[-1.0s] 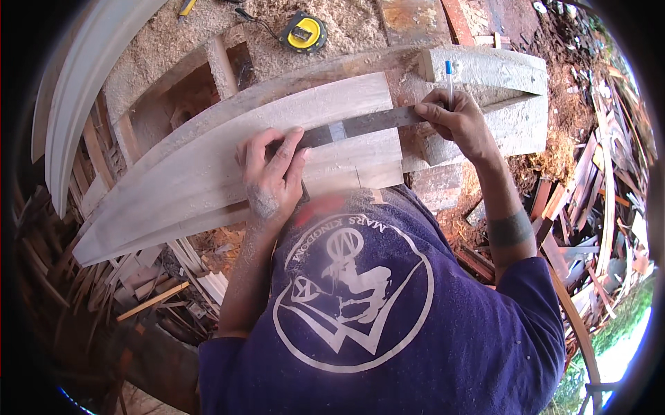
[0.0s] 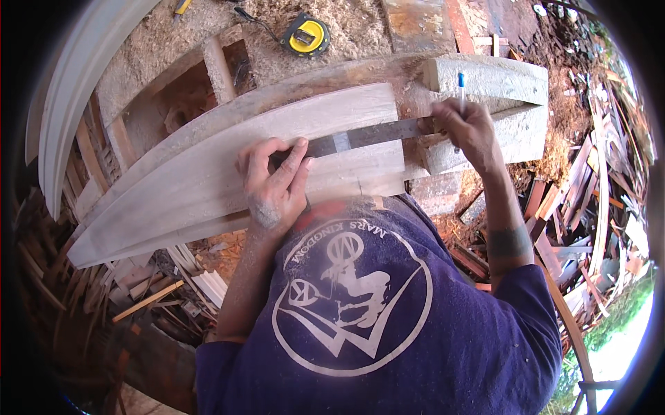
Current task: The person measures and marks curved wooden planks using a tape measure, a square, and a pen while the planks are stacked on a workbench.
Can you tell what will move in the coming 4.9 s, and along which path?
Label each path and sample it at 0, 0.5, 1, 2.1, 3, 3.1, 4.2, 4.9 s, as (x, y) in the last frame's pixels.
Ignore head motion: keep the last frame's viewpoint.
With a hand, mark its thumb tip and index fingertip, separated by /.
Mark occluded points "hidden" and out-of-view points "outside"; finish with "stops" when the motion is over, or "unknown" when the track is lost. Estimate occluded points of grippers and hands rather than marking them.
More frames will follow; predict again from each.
metal try square: (351, 139) (352, 139) (351, 140) (352, 137) (348, 140) (350, 140) (356, 175) (356, 173)
blue-capped ballpoint pen: (460, 106) (443, 117) (431, 121) (446, 118) (399, 122) (412, 120) (448, 158) (449, 154)
left hand: (305, 163)/(306, 139) (306, 164)/(307, 139) (306, 164)/(307, 139) (308, 162)/(308, 139) (308, 162)/(310, 139) (308, 162)/(310, 139) (317, 196)/(320, 174) (319, 195)/(322, 172)
right hand: (441, 101)/(435, 116) (402, 121)/(404, 119) (390, 125)/(397, 123) (408, 121)/(413, 121) (361, 133)/(366, 130) (376, 129)/(382, 127) (423, 155)/(424, 152) (422, 151)/(423, 148)

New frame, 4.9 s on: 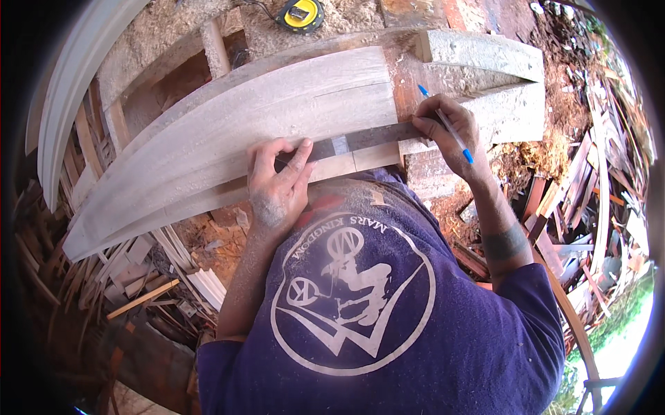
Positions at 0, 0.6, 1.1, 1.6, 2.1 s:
blue-capped ballpoint pen: (446, 123) (448, 124) (448, 125) (469, 139) (428, 122)
right hand: (418, 121)/(419, 118) (419, 123)/(420, 118) (418, 123)/(419, 119) (437, 108)/(419, 85) (393, 128)/(399, 128)

